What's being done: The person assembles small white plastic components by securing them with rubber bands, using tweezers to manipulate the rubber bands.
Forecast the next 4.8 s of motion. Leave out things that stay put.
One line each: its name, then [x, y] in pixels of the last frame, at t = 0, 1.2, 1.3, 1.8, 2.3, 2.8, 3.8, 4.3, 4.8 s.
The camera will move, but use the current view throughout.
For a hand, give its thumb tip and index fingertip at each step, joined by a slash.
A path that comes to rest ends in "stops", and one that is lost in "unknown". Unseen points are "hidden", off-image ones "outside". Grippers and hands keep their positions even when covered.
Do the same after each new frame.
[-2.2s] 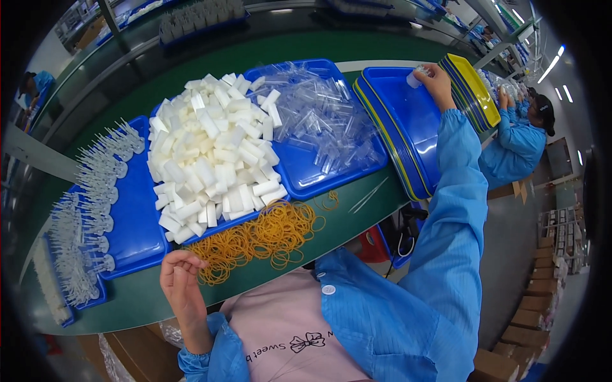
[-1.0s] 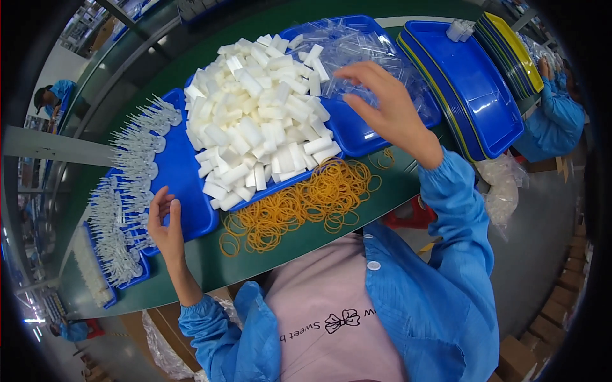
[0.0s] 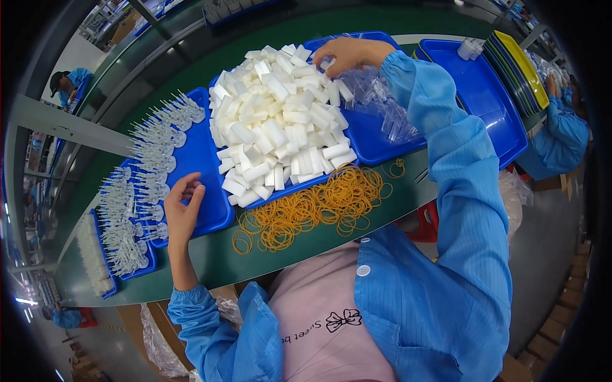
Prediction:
white pronged plastic base: hidden hidden hidden hidden hidden hidden [159, 128] [306, 234] [323, 241]
handful of white foam pieces: [326, 65] [312, 42] [317, 33] [335, 82] [364, 100] [383, 175] hidden hidden hidden
white foam piece: hidden hidden hidden hidden hidden hidden [389, 170] [360, 181] [349, 199]
left hand: [201, 187]/[199, 176] [202, 208]/[198, 195] [204, 213]/[200, 199] [217, 227]/[212, 213] [209, 224]/[207, 211] [182, 147]/[181, 141] [160, 138]/[153, 129] [304, 263]/[297, 246] [317, 264]/[315, 248]
right hand: [331, 78]/[317, 64] [324, 44]/[321, 41] [323, 35]/[324, 29] [331, 91]/[334, 87] [360, 98]/[361, 95] [388, 189]/[391, 165] [395, 174]/[388, 157] [373, 171]/[366, 162] [361, 185]/[356, 176]

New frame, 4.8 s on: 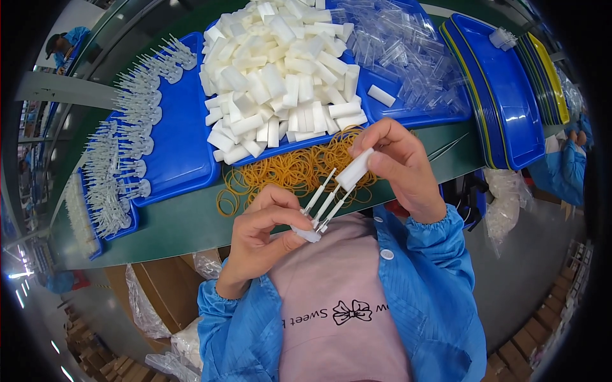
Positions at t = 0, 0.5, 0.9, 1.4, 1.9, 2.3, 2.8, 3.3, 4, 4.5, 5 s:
white pronged plastic base: [318, 215] [307, 204] [311, 196] [335, 202] [335, 201] [347, 203] [323, 184] [323, 189] [354, 205] [351, 201] [349, 204]
white foam piece: [355, 170] [316, 198] [321, 189] [348, 199] [350, 195] [353, 194] hidden hidden hidden hidden hidden
white foam piece: [382, 95] [382, 95] [387, 87] [363, 139] [352, 178] [362, 203] [334, 181] [332, 184] [364, 203] hidden hidden
white foam piece: hidden hidden hidden hidden hidden hidden [399, 143] [405, 139] [392, 163] [365, 190] [361, 200]
left hand: [308, 241]/[307, 222] [304, 228]/[296, 211] [307, 221]/[297, 197] [327, 229]/[333, 213] [322, 220]/[334, 209] [325, 218]/[332, 199] [311, 201]/[312, 189] [306, 200]/[312, 189] [334, 226]/[351, 217] [335, 225]/[352, 214] [332, 214]/[336, 193]
right hand: [372, 155]/[366, 143] [364, 156]/[359, 136] [387, 94]/[380, 69] [375, 118]/[364, 113] [366, 156]/[365, 155] [370, 189]/[368, 179] [396, 156]/[402, 139] [410, 151]/[407, 139] [410, 148]/[401, 131] [384, 170]/[375, 152] [377, 200]/[371, 178]

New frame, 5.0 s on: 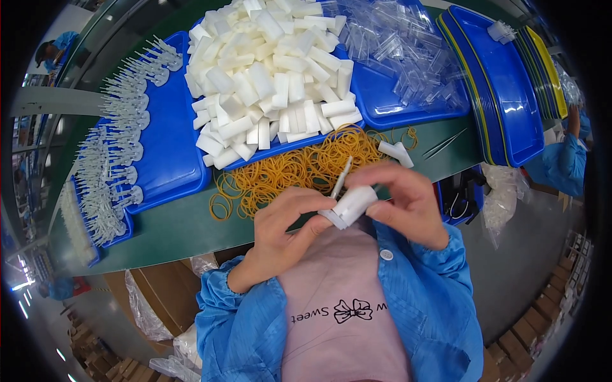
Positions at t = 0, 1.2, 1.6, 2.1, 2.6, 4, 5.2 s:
white pronged plastic base: [343, 208] [342, 211] [341, 214] [340, 208] [344, 214] [341, 219] [305, 202]
white foam piece: [389, 150] [372, 186] [353, 221] [350, 208] [354, 222] hidden hidden
white foam piece: [404, 156] [404, 156] [404, 156] [401, 157] [406, 164] [350, 227] hidden
left hand: [327, 219]/[329, 198] [327, 239]/[348, 228] [328, 229]/[341, 216] [321, 225]/[329, 209] [324, 238]/[341, 225] [339, 246]/[321, 189] [294, 220]/[282, 169]
right hand: [373, 205]/[366, 182] [385, 172]/[381, 170] [362, 213]/[366, 205] [407, 170]/[410, 155] [416, 162]/[410, 156] [359, 225]/[366, 211] [390, 87]/[375, 64]

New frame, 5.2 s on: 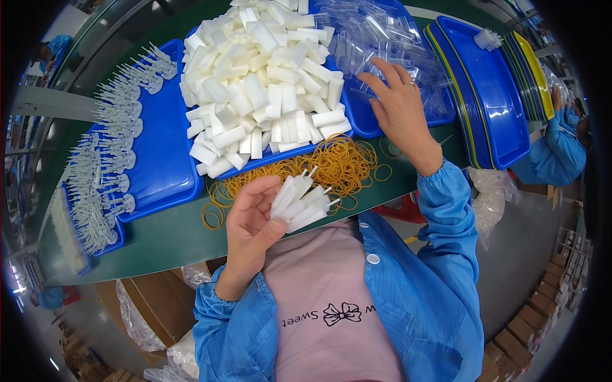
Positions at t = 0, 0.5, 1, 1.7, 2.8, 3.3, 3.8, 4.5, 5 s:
white pronged plastic base: [298, 207] [294, 208] [303, 199] [309, 215] [295, 215] [289, 216] [288, 215] [292, 205] [297, 200]
clear plastic sleeve: hidden hidden [401, 121] [362, 195] [341, 209] [331, 207] [330, 214] [336, 195] [343, 192]
left hand: [288, 224]/[276, 176] [282, 224]/[274, 178] [278, 207]/[280, 168] [286, 221]/[299, 182] [314, 232]/[301, 197] [307, 232]/[294, 202] [307, 229]/[293, 199] [314, 232]/[280, 182] [284, 223]/[273, 184]
right hand: [379, 98]/[365, 76] [398, 76]/[394, 44] [404, 130]/[411, 85] [357, 210]/[380, 163] [345, 221]/[367, 206] [341, 217]/[364, 197] [336, 225]/[361, 206] [344, 199]/[346, 176] [355, 194]/[360, 172]

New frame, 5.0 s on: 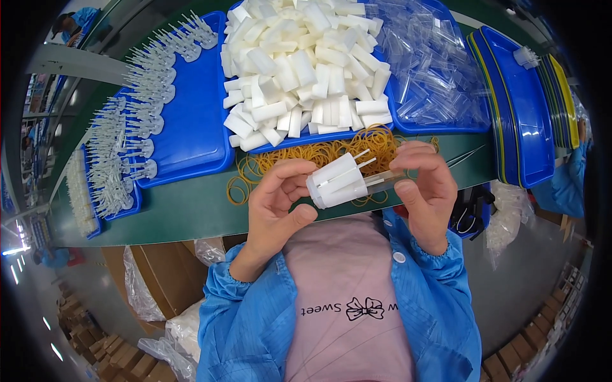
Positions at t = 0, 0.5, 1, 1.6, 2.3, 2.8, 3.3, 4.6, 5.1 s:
white pronged plastic base: [333, 183] [345, 194] [328, 176] [325, 173] [340, 186] [351, 193] [356, 200] [364, 189] [354, 175]
clear plastic sleeve: [381, 181] [359, 203] [341, 186] [336, 184] [353, 197] [365, 204] hidden hidden hidden
clear plastic sleeve: hidden hidden hidden [414, 92] [397, 159] [400, 179] [413, 200] [405, 170] [387, 169]
left hand: [316, 205]/[310, 164] [334, 223]/[324, 181] [312, 197]/[304, 164] [303, 192]/[297, 161] [331, 222]/[314, 183] [341, 229]/[337, 184] [344, 239]/[344, 197] [348, 218]/[363, 188] [334, 195]/[347, 167]
right hand: [392, 186]/[399, 164] [372, 207]/[386, 198] [423, 139]/[424, 120] [403, 96]/[414, 82] [408, 156]/[417, 129] [416, 184]/[425, 158] [422, 219]/[442, 178] [413, 174]/[424, 151] [402, 167]/[414, 151]

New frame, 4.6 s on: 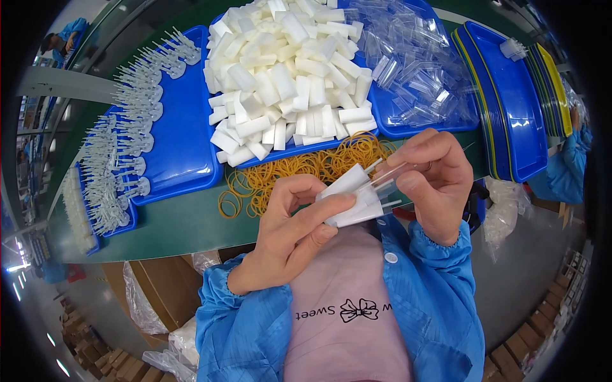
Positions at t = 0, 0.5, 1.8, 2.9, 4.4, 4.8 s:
white pronged plastic base: [348, 200] [338, 186] [314, 181] [319, 183] [335, 193] [337, 194]
clear plastic sleeve: [387, 179] [369, 178] [361, 181] [334, 194] [349, 203] [352, 203]
left hand: [334, 229]/[347, 199] [318, 207]/[330, 178] [301, 203]/[290, 166] [300, 206]/[291, 171] [327, 222]/[326, 182] [323, 221]/[331, 189]
right hand: [395, 182]/[405, 158] [384, 175]/[397, 158] [383, 181]/[388, 169] [384, 157]/[382, 140] [380, 184]/[386, 144] [377, 187]/[390, 145]

